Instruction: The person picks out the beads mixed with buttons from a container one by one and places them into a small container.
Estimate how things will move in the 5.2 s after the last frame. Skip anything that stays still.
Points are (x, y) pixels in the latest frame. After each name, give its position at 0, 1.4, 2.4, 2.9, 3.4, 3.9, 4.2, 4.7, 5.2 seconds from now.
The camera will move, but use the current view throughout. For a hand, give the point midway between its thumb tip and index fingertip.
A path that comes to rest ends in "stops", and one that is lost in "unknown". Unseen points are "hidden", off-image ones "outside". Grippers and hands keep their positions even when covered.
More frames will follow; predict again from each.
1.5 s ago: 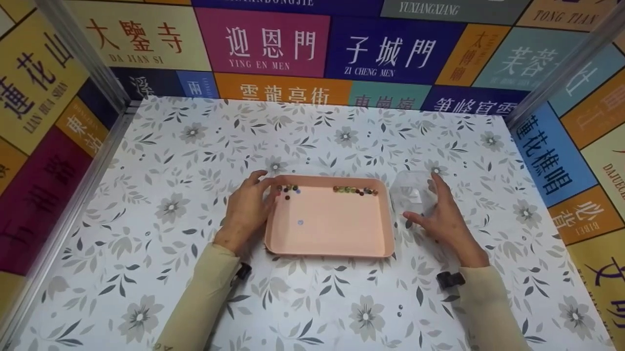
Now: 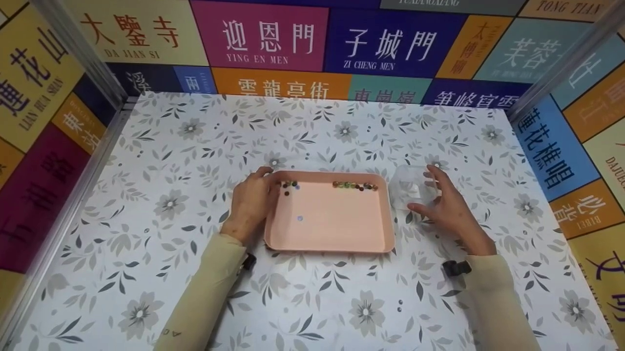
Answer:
small greenish glass bead: hidden hidden hidden (283, 180) hidden hidden hidden (311, 176) (319, 175)
left hand: (287, 176) (283, 182) (282, 180) (289, 177) (296, 172) (304, 172) (307, 173) (315, 173) (324, 172)

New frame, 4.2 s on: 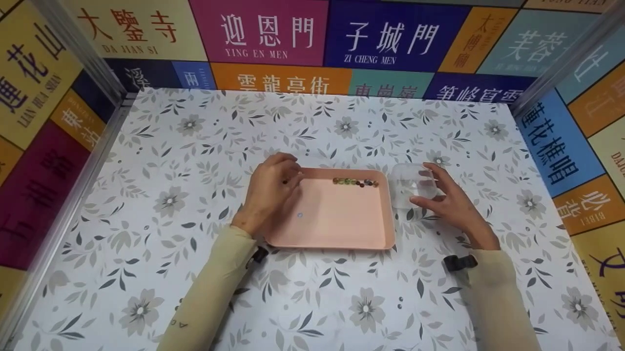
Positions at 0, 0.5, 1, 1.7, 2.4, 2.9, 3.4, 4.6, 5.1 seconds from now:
small greenish glass bead: hidden (311, 172) (319, 171) (329, 173) (338, 176) (345, 176) (357, 177) (378, 175) (384, 175)
left hand: (307, 170) (315, 169) (324, 169) (334, 170) (345, 173) (353, 174) (364, 175) (385, 173) (389, 173)

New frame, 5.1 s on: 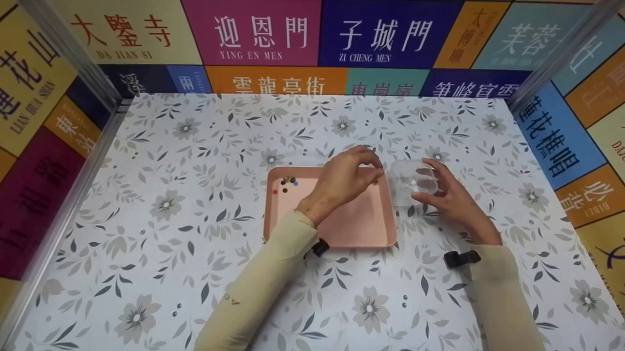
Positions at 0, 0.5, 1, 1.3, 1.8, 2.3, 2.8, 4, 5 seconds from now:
small greenish glass bead: (383, 171) (390, 172) (398, 177) (401, 178) (405, 180) (407, 181) (407, 185) (405, 185) hidden
left hand: (388, 168) (396, 168) (403, 173) (406, 174) (410, 176) (412, 178) (413, 180) (410, 180) (380, 168)

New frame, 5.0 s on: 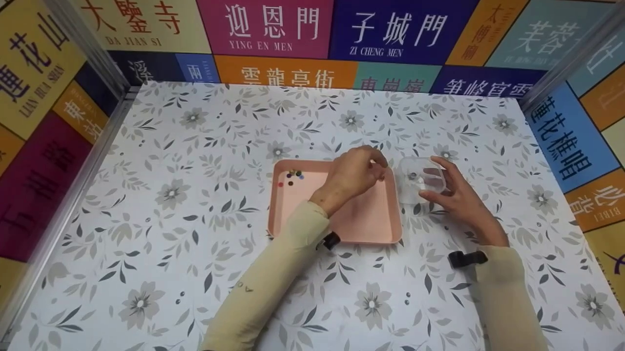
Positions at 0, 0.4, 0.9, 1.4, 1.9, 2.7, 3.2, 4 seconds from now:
left hand: (388, 164) (368, 159) (347, 156) (328, 155) (309, 159) (300, 164) (299, 167) (296, 168)

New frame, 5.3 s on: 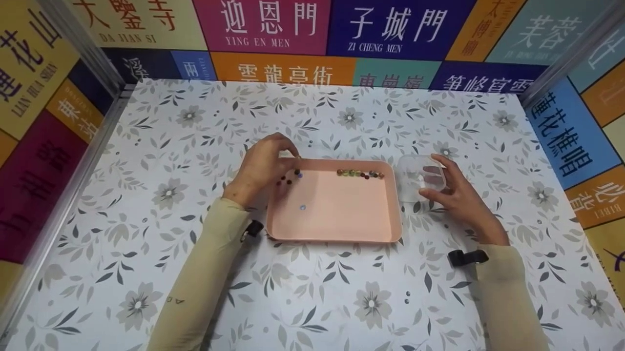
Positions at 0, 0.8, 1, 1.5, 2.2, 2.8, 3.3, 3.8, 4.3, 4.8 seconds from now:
small amber-green glass bead: (299, 158) (310, 155) (315, 155) (328, 156) (343, 155) (352, 159) (360, 161) (368, 162) (374, 164) (380, 164)
left hand: (305, 156) (316, 152) (319, 153) (333, 153) (349, 152) (358, 156) (366, 159) (374, 161) (379, 161) (385, 164)

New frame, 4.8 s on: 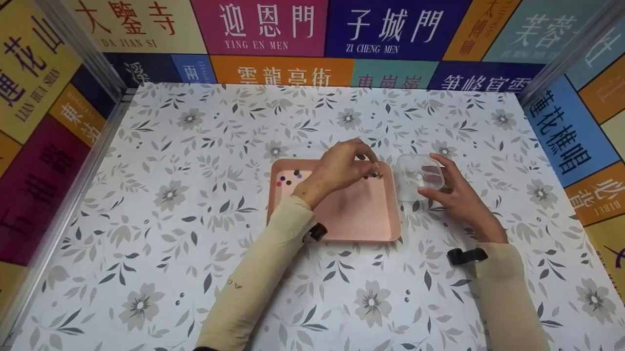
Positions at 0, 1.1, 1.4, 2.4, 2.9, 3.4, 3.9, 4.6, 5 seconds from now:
small amber-green glass bead: (378, 164) (388, 168) (391, 169) (400, 172) (403, 174) (405, 176) (406, 179) (405, 180) hidden
left hand: (383, 163) (392, 167) (396, 166) (404, 169) (407, 171) (409, 172) (410, 174) (409, 174) (405, 170)

